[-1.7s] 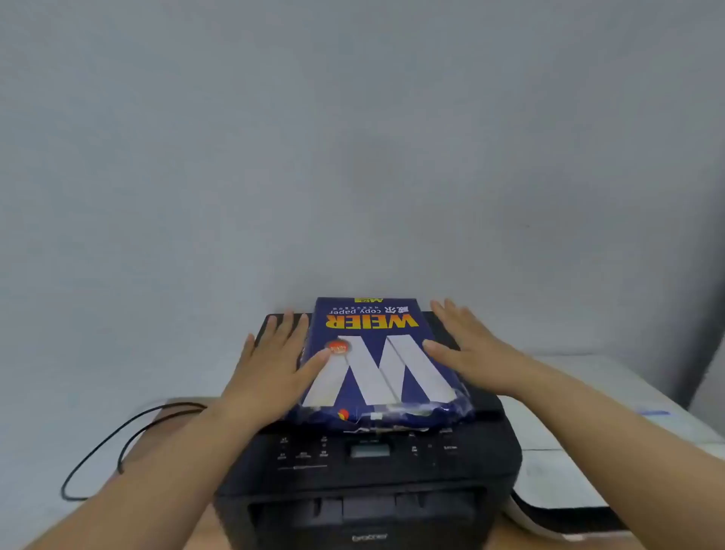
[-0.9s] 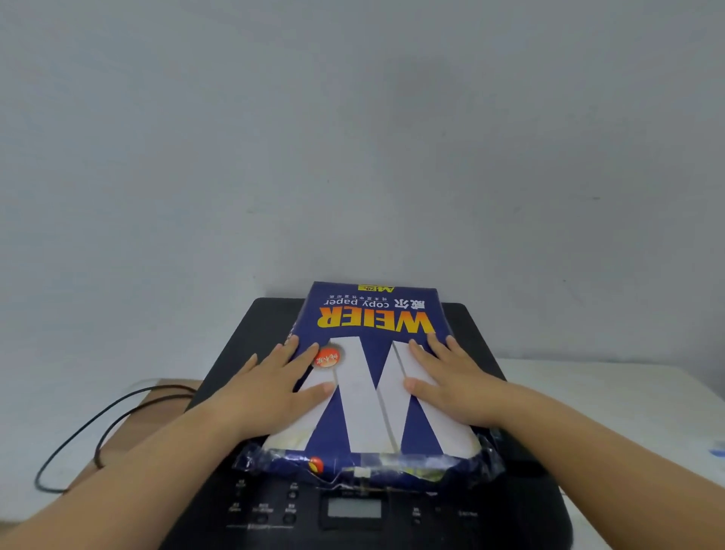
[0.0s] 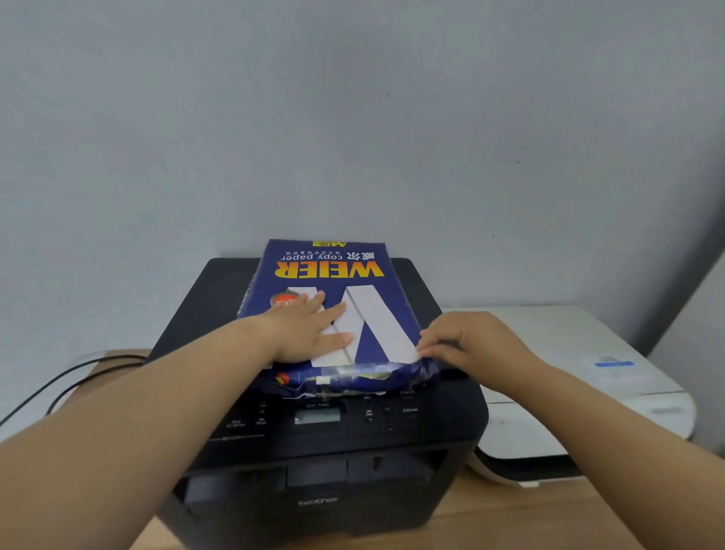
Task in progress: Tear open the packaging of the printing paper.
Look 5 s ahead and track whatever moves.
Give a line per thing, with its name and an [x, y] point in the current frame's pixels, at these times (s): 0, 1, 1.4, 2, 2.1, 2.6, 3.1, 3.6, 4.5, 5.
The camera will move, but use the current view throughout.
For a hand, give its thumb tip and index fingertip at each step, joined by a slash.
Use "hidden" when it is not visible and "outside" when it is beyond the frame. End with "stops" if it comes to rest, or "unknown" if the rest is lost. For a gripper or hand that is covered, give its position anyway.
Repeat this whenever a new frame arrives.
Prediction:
blue WEIER copy paper package: [332, 311] [324, 310] [322, 312] [323, 311] [323, 312] [326, 312] [317, 315] stops
left hand: [347, 334]/[343, 300] [318, 333]/[325, 302] [319, 336]/[328, 302] [319, 335]/[326, 302] [317, 336]/[326, 303] [321, 339]/[325, 308] [290, 305]/[304, 290] [257, 329]/[278, 306] [263, 333]/[284, 305] [272, 335]/[283, 329]
right hand: [419, 347]/[414, 348] [343, 349]/[363, 376] [344, 358]/[370, 362] [336, 350]/[354, 363] [331, 355]/[350, 367] [335, 402]/[341, 412] [323, 318]/[311, 314] [265, 352]/[267, 359] [218, 490]/[239, 510] [389, 381]/[378, 347]

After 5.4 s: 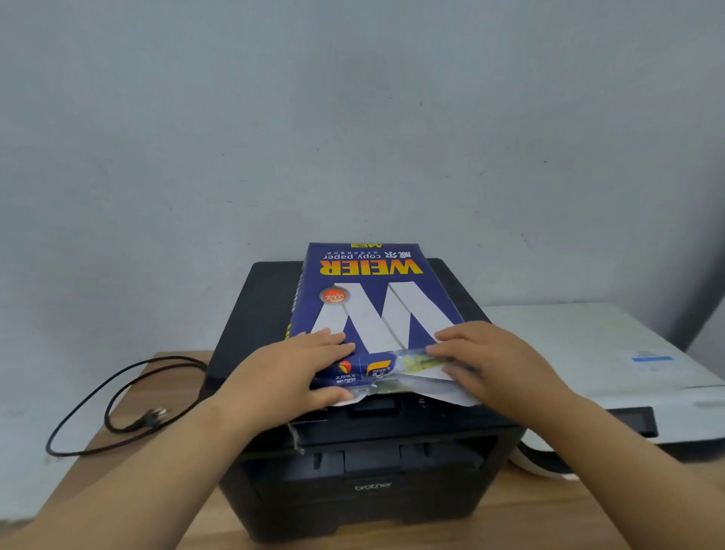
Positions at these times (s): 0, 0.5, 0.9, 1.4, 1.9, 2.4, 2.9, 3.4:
left hand: [358, 390]/[364, 331] [359, 402]/[363, 322] [334, 361]/[351, 324] [290, 396]/[349, 349] [318, 382]/[348, 354] [318, 372]/[352, 336] [360, 369]/[357, 362] [360, 367]/[359, 365]
right hand: [446, 382]/[430, 358] [426, 434]/[435, 328] [440, 361]/[433, 326] [436, 377]/[423, 377] [429, 370]/[426, 357] [441, 372]/[436, 361] [440, 351]/[445, 357] [426, 365]/[433, 356]

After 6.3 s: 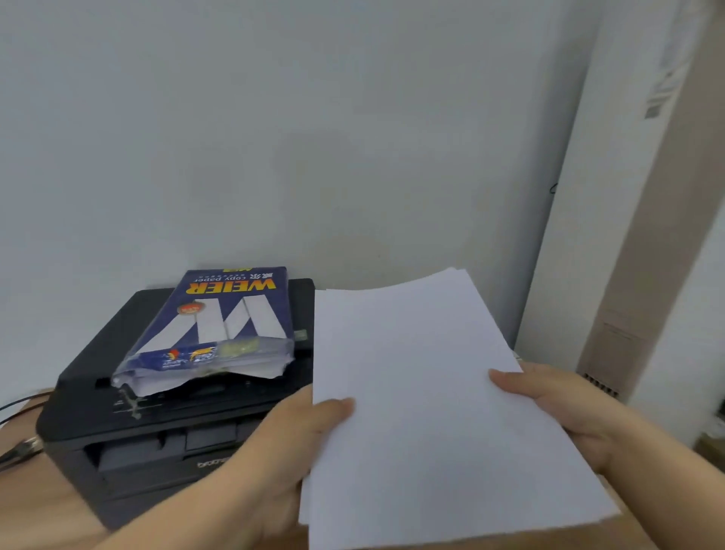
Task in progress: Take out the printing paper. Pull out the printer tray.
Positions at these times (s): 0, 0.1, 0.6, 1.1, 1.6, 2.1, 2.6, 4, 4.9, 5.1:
stack of white paper sheets: [426, 408] [440, 370] [447, 318] [425, 281] [430, 305] [429, 339] stops
left hand: [354, 410]/[372, 396] [378, 378]/[393, 370] [410, 322]/[413, 318] [405, 315]/[403, 317] [405, 320]/[411, 327] [404, 344]/[402, 354] [405, 348]/[384, 348] [430, 436]/[440, 440] [390, 452]/[397, 454] [394, 451]/[394, 456]
right hand: [485, 379]/[465, 374] [494, 352]/[475, 348] [480, 306]/[471, 308] [461, 287]/[452, 288] [451, 298]/[446, 312] [449, 333]/[452, 337] [450, 335]/[461, 322] [460, 434]/[453, 436] [503, 430]/[502, 426] [504, 433]/[501, 426]

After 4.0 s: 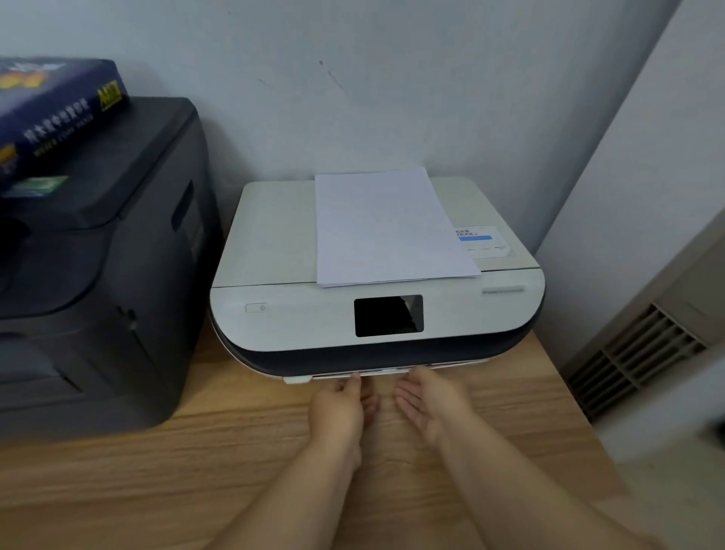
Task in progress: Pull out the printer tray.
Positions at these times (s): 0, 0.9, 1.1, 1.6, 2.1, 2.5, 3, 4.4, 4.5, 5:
white printer paper tray: [385, 371] [386, 377] [384, 379] [390, 407] [388, 400] [385, 403] [386, 433] [388, 402] stops
left hand: [356, 372]/[366, 381] [290, 386]/[301, 389] [294, 386]/[296, 392] [298, 448]/[306, 431] [323, 420]/[300, 461] [321, 415]/[311, 416] [323, 472]/[307, 482] [326, 492]/[308, 511] [326, 478]/[310, 493] [322, 486]/[309, 501]
right hand: [406, 373]/[396, 374] [480, 372]/[479, 367] [480, 377]/[477, 367] [500, 436]/[497, 425] [486, 400]/[511, 425] [487, 408]/[508, 425] [507, 461]/[536, 469] [514, 478]/[538, 495] [511, 464]/[537, 477] [514, 473]/[543, 488]

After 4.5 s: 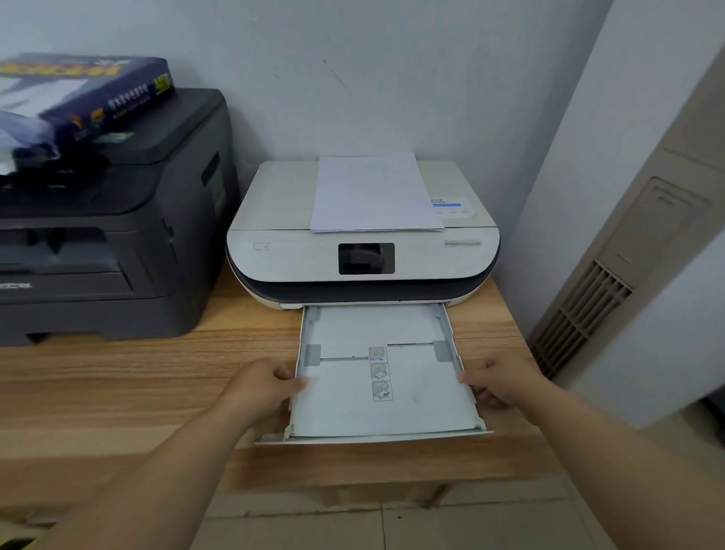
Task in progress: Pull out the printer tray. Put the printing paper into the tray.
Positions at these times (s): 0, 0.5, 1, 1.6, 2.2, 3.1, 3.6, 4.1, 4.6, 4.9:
stack of white paper sheets: [373, 193] [373, 193] [373, 193] [373, 193] [373, 194] [376, 205] [376, 206] [393, 284] [404, 494] [401, 499]
white printer paper tray: [381, 370] [383, 365] [377, 349] [391, 443] stops
left hand: [306, 374]/[293, 385] [303, 381]/[293, 392] [304, 381]/[290, 400] [314, 217]/[302, 214] [297, 208]/[309, 209] [322, 214]/[322, 216] [322, 218]/[327, 219] [320, 325]/[328, 317] outside/[309, 542] outside
right hand: [456, 376]/[474, 383] [459, 383]/[478, 390] [458, 387]/[471, 392] [441, 216]/[451, 219] [439, 209]/[434, 209] [435, 212]/[432, 210] [443, 209]/[432, 213] [481, 322]/[460, 332] outside outside

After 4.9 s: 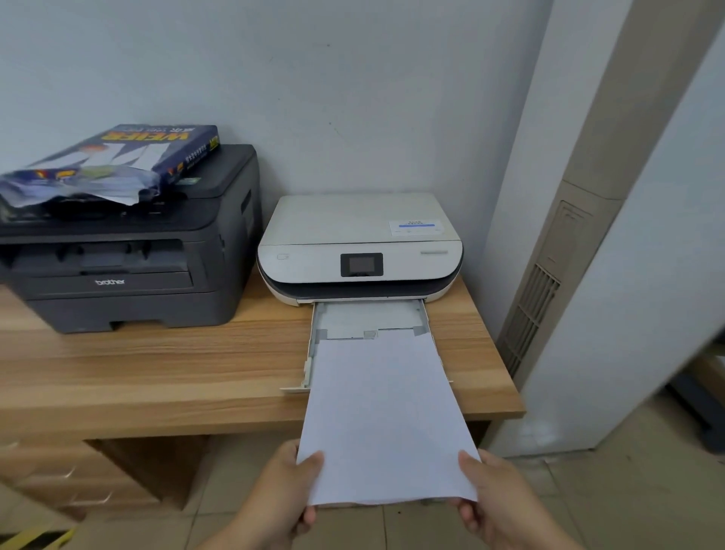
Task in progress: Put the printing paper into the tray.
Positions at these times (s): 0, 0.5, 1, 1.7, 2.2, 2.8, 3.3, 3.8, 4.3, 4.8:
stack of white paper sheets: [383, 415] [379, 406] [374, 378] [371, 364] [371, 376] [368, 368] [370, 360] [368, 356] [369, 357] [367, 344]
left hand: [316, 446]/[322, 449] [316, 435]/[321, 438] [319, 408]/[328, 409] [320, 394]/[329, 396] [309, 406]/[319, 407] [308, 392]/[318, 393] [303, 384]/[322, 391] [320, 378]/[329, 384] [312, 378]/[317, 388] [307, 376]/[321, 398]
right hand: [460, 450]/[444, 464] [453, 440]/[437, 452] [439, 407]/[426, 413] [431, 395]/[421, 398] [437, 406]/[421, 415] [429, 397]/[415, 405] [434, 388]/[420, 392] [431, 384]/[418, 386] [430, 383]/[417, 389] [420, 353]/[412, 360]

